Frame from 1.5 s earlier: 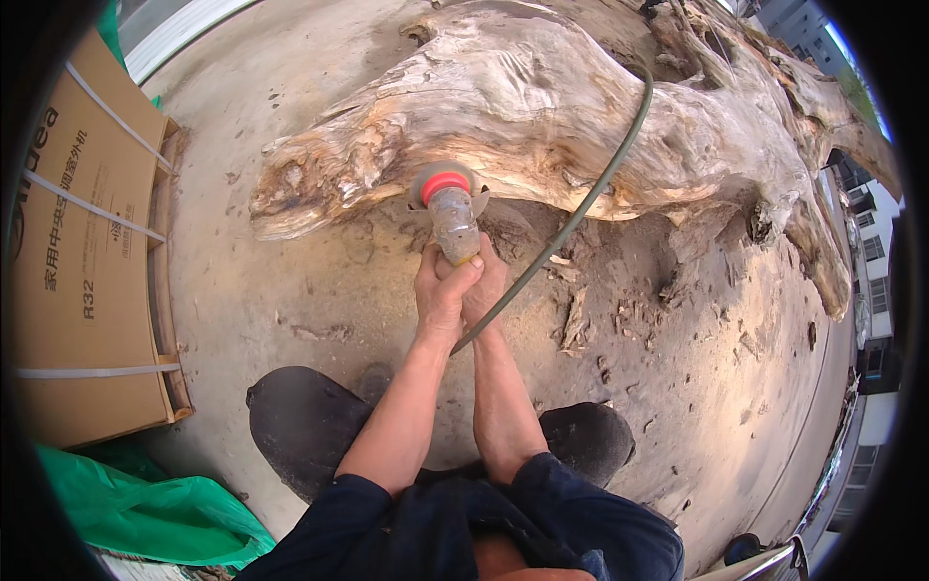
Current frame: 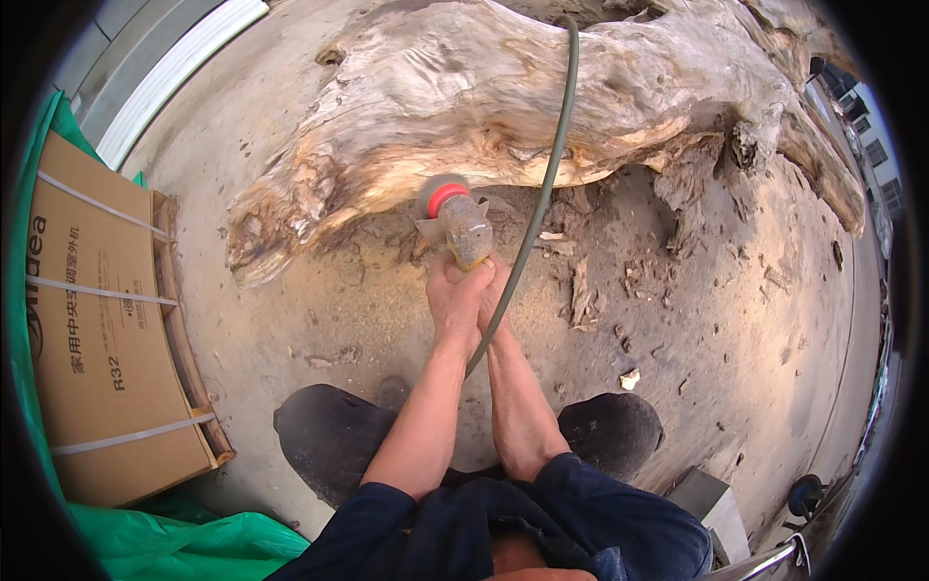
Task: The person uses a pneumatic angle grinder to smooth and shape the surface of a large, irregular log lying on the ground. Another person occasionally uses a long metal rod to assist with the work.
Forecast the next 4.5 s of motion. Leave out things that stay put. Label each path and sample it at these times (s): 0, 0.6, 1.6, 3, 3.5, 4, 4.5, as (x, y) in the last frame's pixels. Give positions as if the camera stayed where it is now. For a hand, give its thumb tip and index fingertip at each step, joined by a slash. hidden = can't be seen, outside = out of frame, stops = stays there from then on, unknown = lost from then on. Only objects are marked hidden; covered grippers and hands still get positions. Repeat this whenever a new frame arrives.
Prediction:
yellow pneumatic angle grinder with red hub and air hose: (464, 232) (465, 231) (433, 232) (442, 218) (456, 217) (432, 209) (482, 203)
left hand: (490, 265)/(469, 250) (487, 262)/(468, 251) (460, 266)/(443, 248) (464, 254)/(451, 238) (477, 249)/(462, 235) (460, 245)/(447, 231) (501, 238)/(488, 229)
right hand: (461, 260)/(466, 252) (468, 258)/(470, 260) (425, 263)/(439, 246) (423, 255)/(442, 238) (447, 248)/(451, 233) (425, 245)/(438, 229) (463, 238)/(478, 224)

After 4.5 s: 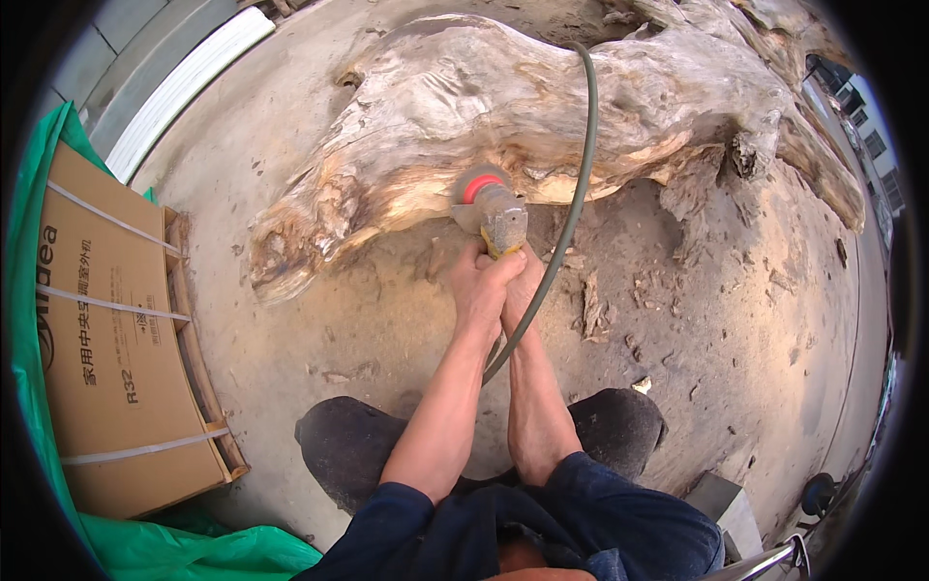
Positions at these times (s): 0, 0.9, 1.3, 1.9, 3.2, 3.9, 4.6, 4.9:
yellow pneumatic angle grinder with red hub and air hose: (499, 222) (422, 259) (477, 255) (442, 256) (406, 268) (370, 291) (368, 285) (358, 287)
left hand: (518, 255)/(505, 247) (455, 290)/(440, 272) (498, 287)/(482, 269) (471, 287)/(454, 265) (436, 294)/(430, 270) (401, 312)/(401, 292) (389, 304)/(398, 291) (370, 308)/(384, 298)
right hand: (483, 256)/(495, 243) (422, 292)/(435, 275) (465, 287)/(475, 270) (439, 290)/(453, 276) (423, 299)/(436, 285) (391, 314)/(401, 303) (386, 307)/(394, 297) (375, 310)/(384, 301)

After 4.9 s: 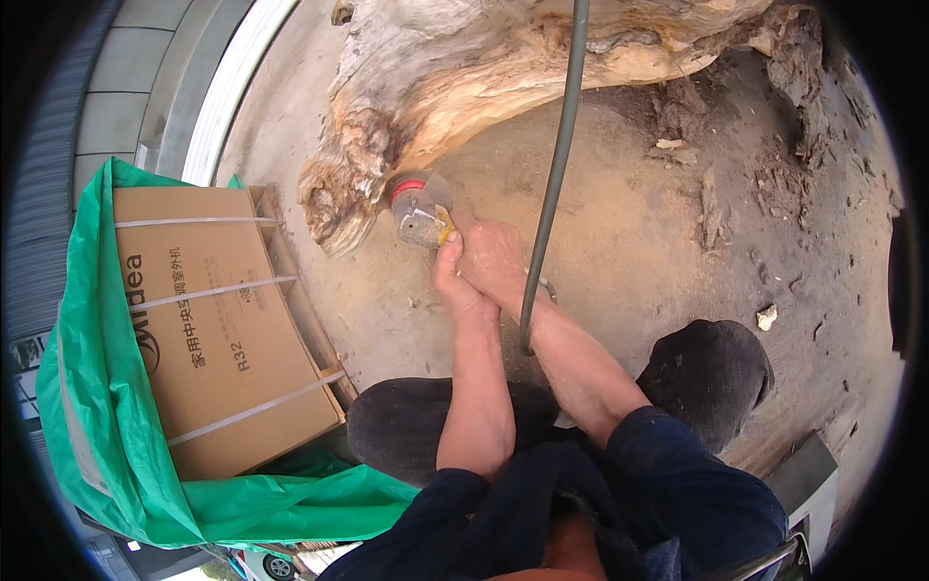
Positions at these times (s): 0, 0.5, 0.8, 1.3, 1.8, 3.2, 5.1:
yellow pneumatic angle grinder with red hub and air hose: (425, 219) (457, 213) (460, 220) (458, 212) (427, 204) (415, 232) (434, 198)
left hand: (441, 240)/(457, 225) (482, 236)/(493, 225) (496, 227)/(492, 236) (500, 247)/(493, 226) (455, 227)/(458, 211) (437, 247)/(445, 234) (461, 218)/(463, 208)
right hand: (447, 241)/(457, 229) (481, 241)/(489, 231) (482, 241)/(486, 231) (477, 247)/(486, 222) (451, 233)/(457, 220) (437, 254)/(447, 244) (461, 225)/(469, 215)

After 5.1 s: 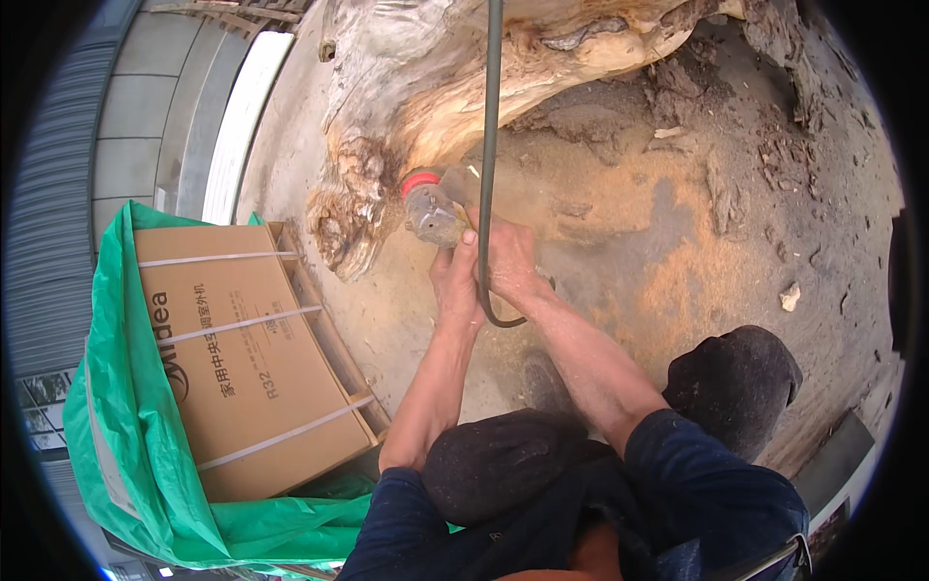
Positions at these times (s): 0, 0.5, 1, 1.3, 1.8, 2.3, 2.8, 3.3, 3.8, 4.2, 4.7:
yellow pneumatic angle grinder with red hub and air hose: (438, 216) (429, 215) (435, 206) (439, 204) (435, 206) (446, 201) (455, 201) (436, 213) (440, 208) (438, 203) (449, 200)
left hand: (465, 233)/(469, 224) (450, 233)/(465, 222) (462, 226)/(474, 215) (464, 227)/(477, 218) (464, 227)/(474, 216) (475, 221)/(485, 213) (485, 221)/(492, 218) (462, 230)/(473, 220) (466, 226)/(480, 220) (468, 223)/(478, 212) (478, 220)/(486, 213)
right hand: (467, 240)/(474, 229) (459, 238)/(468, 231) (469, 229)/(476, 221) (471, 232)/(479, 220) (469, 231)/(475, 218) (474, 228)/(483, 212) (481, 227)/(490, 214) (467, 232)/(475, 226) (471, 233)/(479, 222) (474, 228)/(479, 219) (479, 225)/(485, 215)

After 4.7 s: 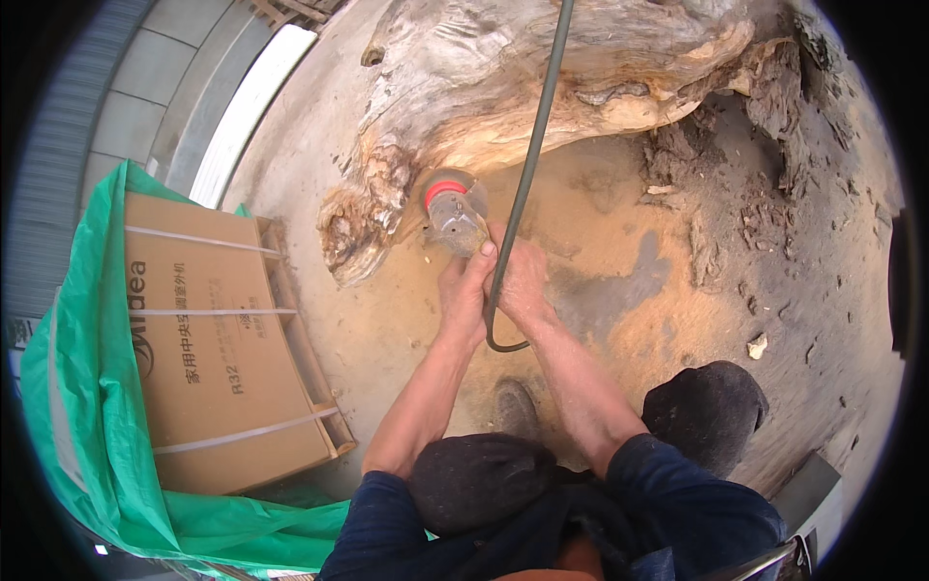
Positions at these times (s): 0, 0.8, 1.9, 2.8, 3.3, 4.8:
yellow pneumatic angle grinder with red hub and air hose: (459, 222) (443, 242) (477, 236) (503, 222) (497, 219) (513, 215)
left hand: (485, 245)/(490, 240) (468, 259)/(476, 251) (499, 255)/(507, 249) (524, 247)/(532, 243) (518, 248)/(527, 242) (530, 245)/(541, 239)
right hand: (483, 250)/(489, 242) (471, 263)/(477, 253) (496, 261)/(503, 257) (520, 252)/(528, 245) (515, 250)/(521, 229) (528, 249)/(535, 227)

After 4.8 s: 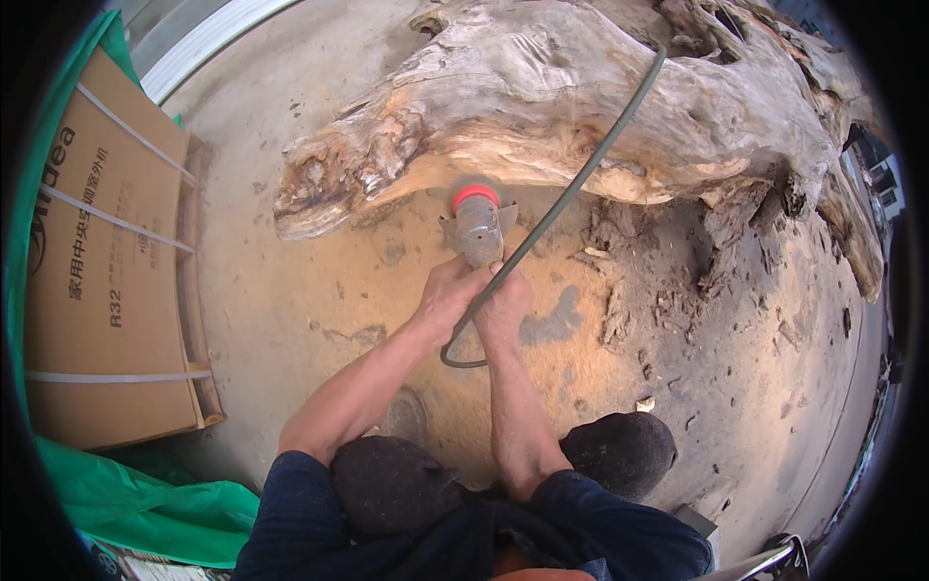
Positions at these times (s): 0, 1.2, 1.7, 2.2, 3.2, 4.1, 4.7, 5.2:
yellow pneumatic angle grinder with red hub and air hose: (479, 229) (469, 233) (477, 280) (521, 297) (477, 289) (493, 318) (480, 315) (512, 298)
left hand: (495, 263)/(496, 261) (492, 261)/(491, 260) (409, 293)/(406, 291) (335, 195)/(353, 201) (393, 306)/(394, 292) (286, 202)/(305, 190) (297, 208)/(266, 183) (454, 275)/(461, 258)
right hand: (479, 266)/(492, 248) (471, 263)/(484, 253) (466, 303)/(478, 292) (504, 306)/(505, 304) (463, 308)/(467, 293) (487, 330)/(486, 319) (464, 336)/(465, 326) (489, 316)/(494, 303)

